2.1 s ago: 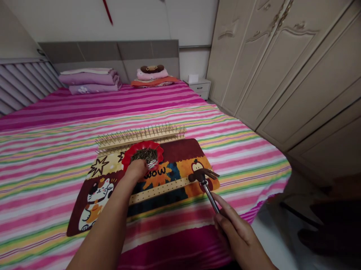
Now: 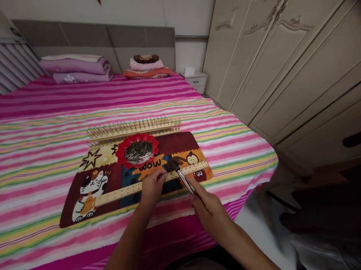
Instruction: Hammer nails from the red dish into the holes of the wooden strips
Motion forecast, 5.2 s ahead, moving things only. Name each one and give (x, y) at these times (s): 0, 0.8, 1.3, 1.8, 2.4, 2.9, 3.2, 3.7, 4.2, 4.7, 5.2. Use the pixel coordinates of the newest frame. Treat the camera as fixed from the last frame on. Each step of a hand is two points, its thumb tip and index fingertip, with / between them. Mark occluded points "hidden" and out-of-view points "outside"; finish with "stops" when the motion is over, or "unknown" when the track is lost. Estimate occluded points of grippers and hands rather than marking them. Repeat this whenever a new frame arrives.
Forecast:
claw hammer with steel shaft: (184, 179) (203, 187) (202, 188) (201, 192) (199, 194) (198, 195) (197, 196) (195, 197) (198, 198) (204, 196) (203, 195)
small metal nail: hidden hidden hidden hidden hidden hidden (134, 158) (128, 160) (123, 148) (155, 174) (159, 174)
left hand: (166, 174)/(167, 175) (143, 161)/(144, 160) (139, 161)/(140, 162) (137, 159)/(138, 160) (139, 163)/(141, 162) (135, 159)/(136, 161) (135, 160)/(134, 160) (131, 162)/(129, 159) (122, 153)/(122, 149) (156, 175)/(152, 172) (161, 173)/(161, 173)
right hand: (193, 195)/(185, 175) (210, 203)/(203, 185) (210, 204)/(203, 186) (207, 209)/(200, 190) (207, 210)/(200, 190) unknown

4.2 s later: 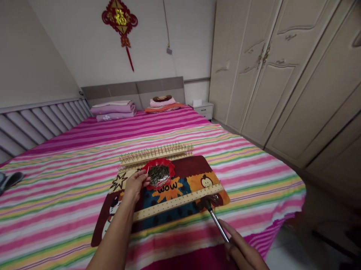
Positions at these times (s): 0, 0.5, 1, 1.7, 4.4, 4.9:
small metal nail: (148, 170) (174, 194) (177, 195) (180, 196) hidden hidden
left hand: (147, 174)/(147, 171) (175, 194)/(171, 192) (179, 193)/(178, 194) (179, 196)/(180, 197) (171, 193)/(171, 192) (175, 196)/(176, 196)

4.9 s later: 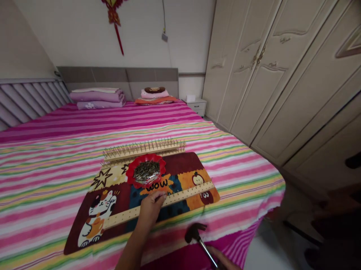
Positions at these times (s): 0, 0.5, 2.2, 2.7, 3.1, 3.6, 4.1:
claw hammer with steel shaft: hidden (183, 199) hidden (199, 249) (199, 248) (200, 247) (184, 208)
small metal nail: hidden hidden (149, 180) (157, 198) (160, 198) (162, 197) (161, 201)
left hand: (166, 195)/(167, 195) (166, 198)/(167, 200) (149, 183)/(149, 180) (158, 198)/(158, 196) (160, 197)/(161, 196) (162, 198)/(163, 197) (161, 200)/(162, 203)

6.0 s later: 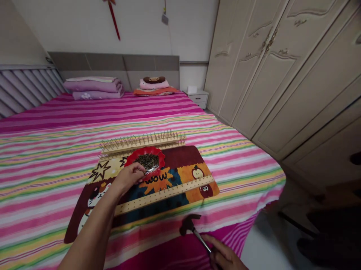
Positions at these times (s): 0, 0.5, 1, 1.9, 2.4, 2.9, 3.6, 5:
claw hammer with steel shaft: (199, 236) (198, 237) (199, 238) (166, 196) (189, 235) (193, 235) (197, 236) (193, 242)
small metal nail: (144, 172) (149, 192) (152, 192) (154, 195) hidden hidden hidden hidden
left hand: (145, 173)/(145, 173) (150, 193)/(149, 190) (152, 191)/(152, 189) (155, 194)/(154, 197) (147, 188)/(149, 187) (147, 172)/(148, 174) (146, 194)/(146, 190) (149, 195)/(149, 196)
right hand: (209, 249)/(198, 237) (210, 252)/(201, 235) (210, 251)/(201, 235) (176, 209)/(165, 192) (202, 250)/(189, 233) unknown

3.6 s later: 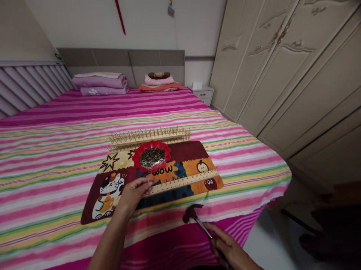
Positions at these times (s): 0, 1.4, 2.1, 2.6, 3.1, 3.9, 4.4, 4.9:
claw hammer with steel shaft: (201, 224) (197, 229) (168, 191) (197, 231) (197, 229) (198, 226) (198, 226) (198, 230)
left hand: (154, 182)/(154, 180) (157, 185)/(157, 186) (155, 186)/(156, 189) (143, 171)/(146, 170) (145, 165)/(146, 168) (144, 185)/(145, 180) (151, 185)/(151, 182) (151, 185)/(152, 184)
right hand: (210, 235)/(202, 223) (207, 242)/(198, 227) (178, 205)/(168, 189) (209, 245)/(198, 231) unknown

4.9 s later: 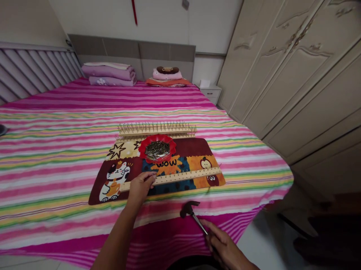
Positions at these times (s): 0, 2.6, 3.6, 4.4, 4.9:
claw hammer with steel shaft: (197, 221) (196, 219) (195, 222) (159, 183) (196, 221)
small metal nail: hidden (159, 153) (151, 178) (151, 180) hidden
left hand: (156, 175)/(157, 174) (160, 154)/(159, 154) (151, 178)/(151, 179) (150, 179)/(151, 183) (156, 159)/(157, 159)
right hand: (205, 232)/(198, 220) (205, 234)/(194, 223) (205, 234)/(196, 223) (172, 196)/(160, 181) (207, 232)/(196, 221)

